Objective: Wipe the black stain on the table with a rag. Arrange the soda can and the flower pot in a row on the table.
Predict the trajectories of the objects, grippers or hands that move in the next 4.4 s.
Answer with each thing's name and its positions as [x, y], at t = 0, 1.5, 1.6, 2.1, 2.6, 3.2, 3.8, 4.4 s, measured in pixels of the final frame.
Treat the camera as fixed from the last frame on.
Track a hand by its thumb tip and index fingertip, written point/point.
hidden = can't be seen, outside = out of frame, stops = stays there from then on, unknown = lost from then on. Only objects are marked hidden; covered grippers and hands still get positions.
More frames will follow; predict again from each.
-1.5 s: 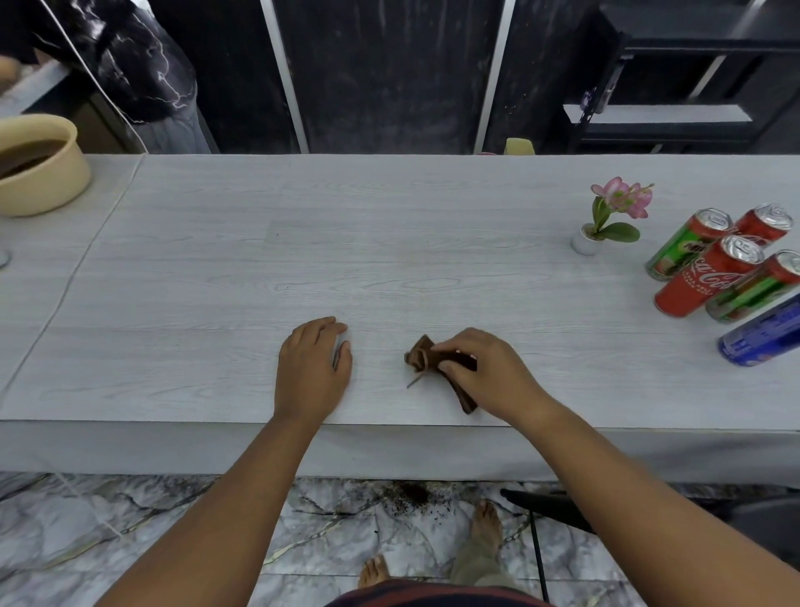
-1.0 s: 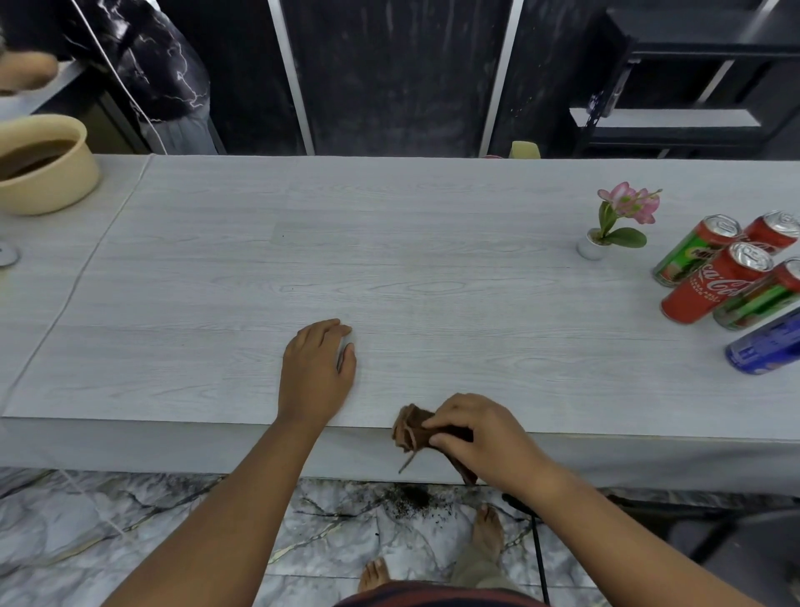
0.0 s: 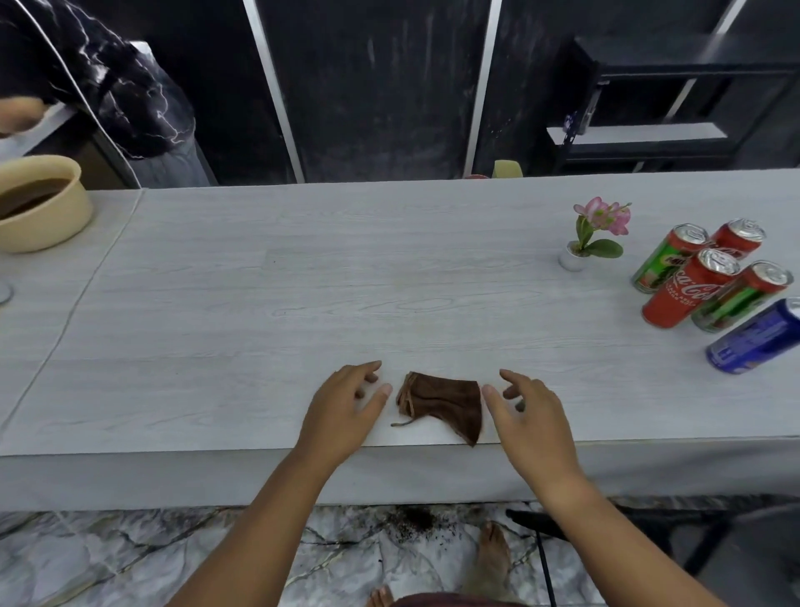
brown rag: [442, 400] [763, 555] [790, 589] outside outside outside outside outside
left hand: [389, 386]/[382, 365] [746, 511]/[760, 500] [782, 546]/outside outside outside outside outside [680, 349]/[672, 316]
right hand: [485, 392]/[494, 378] outside outside outside outside outside outside [757, 391]/[794, 379]

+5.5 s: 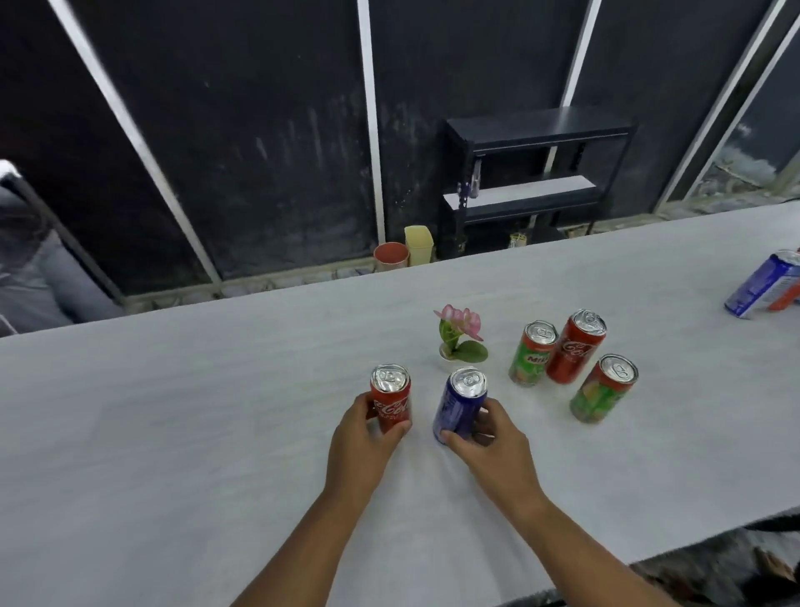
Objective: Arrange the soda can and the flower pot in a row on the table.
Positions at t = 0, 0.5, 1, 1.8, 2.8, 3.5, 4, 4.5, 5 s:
red Coca-Cola can: [391, 398] [279, 409] [267, 412] stops
blue Pepsi can: [460, 404] [340, 399] [335, 399] [325, 398] stops
green Milo can: [534, 353] [534, 353] [534, 353] [534, 353] [534, 353] [537, 352] [440, 411] [266, 470] [209, 425]
green Milo can: [602, 388] [602, 388] [602, 388] [602, 388] [602, 388] [604, 385] [512, 404] [395, 407] [374, 388]
left hand: [410, 422]/[382, 393] [306, 433]/[281, 410] [288, 439]/[266, 411] [288, 445]/[264, 420] [468, 473]/[455, 436] [544, 384]/[524, 358] [454, 441]/[431, 408] [286, 498]/[262, 468] [233, 450]/[212, 428]
right hand: [440, 436]/[464, 402] [326, 437]/[346, 395] [340, 443]/[339, 409] [318, 440]/[341, 406] [512, 459]/[537, 435] [580, 413]/[600, 390] [491, 436]/[511, 410] [382, 436]/[400, 409] [370, 414]/[390, 383]

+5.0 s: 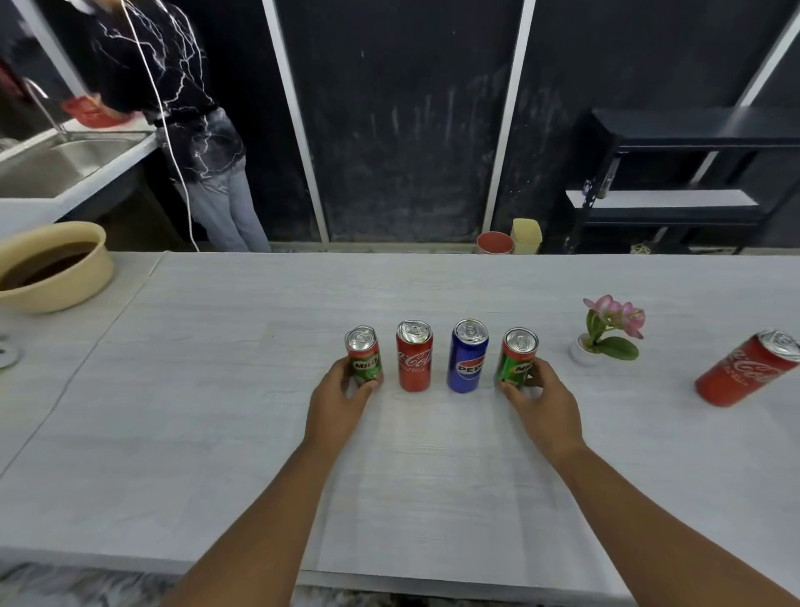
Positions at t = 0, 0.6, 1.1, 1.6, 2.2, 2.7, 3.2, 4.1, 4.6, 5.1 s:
red Coca-Cola can: [748, 369] [748, 369] [748, 369] [748, 369] [752, 367] [743, 365] [742, 370] [578, 356] stops
left hand: [377, 383]/[359, 360] [372, 380]/[359, 356] [393, 428]/[375, 403] [534, 453]/[528, 431] [563, 447]/[555, 427] [562, 445]/[555, 425] [489, 457]/[482, 436] [461, 460]/[454, 438] stops
right hand: [503, 383]/[524, 359] [502, 386]/[526, 360] [540, 423]/[559, 393] [646, 436]/[670, 415] [704, 378]/[758, 376] [704, 382]/[743, 378] [702, 390]/[730, 380] [556, 388]/[574, 362] stops

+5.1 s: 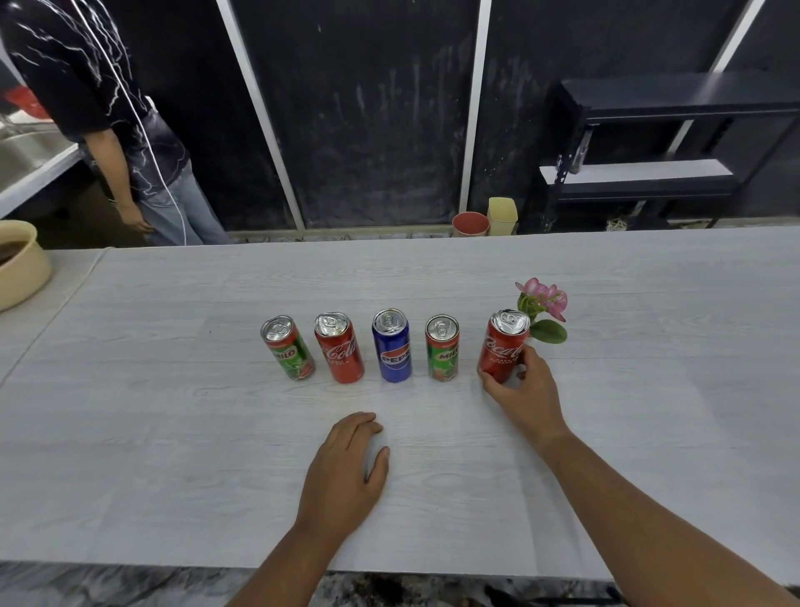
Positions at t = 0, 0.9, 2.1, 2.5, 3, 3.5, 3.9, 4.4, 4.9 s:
small pot with pink flower: [540, 313] [542, 316] [524, 415] [416, 425] [381, 413] [396, 421] [383, 419] [381, 419] [382, 411]
left hand: [383, 450]/[379, 428] [384, 451]/[379, 430] [367, 461]/[372, 436] [268, 484]/[273, 458] stops
right hand: [479, 378]/[504, 350] [515, 342]/[532, 344] [505, 442]/[530, 422] [402, 452]/[427, 429] [366, 442]/[396, 420] [399, 462]/[405, 416] [380, 449]/[399, 417] [384, 448]/[400, 416] [374, 443]/[409, 418]

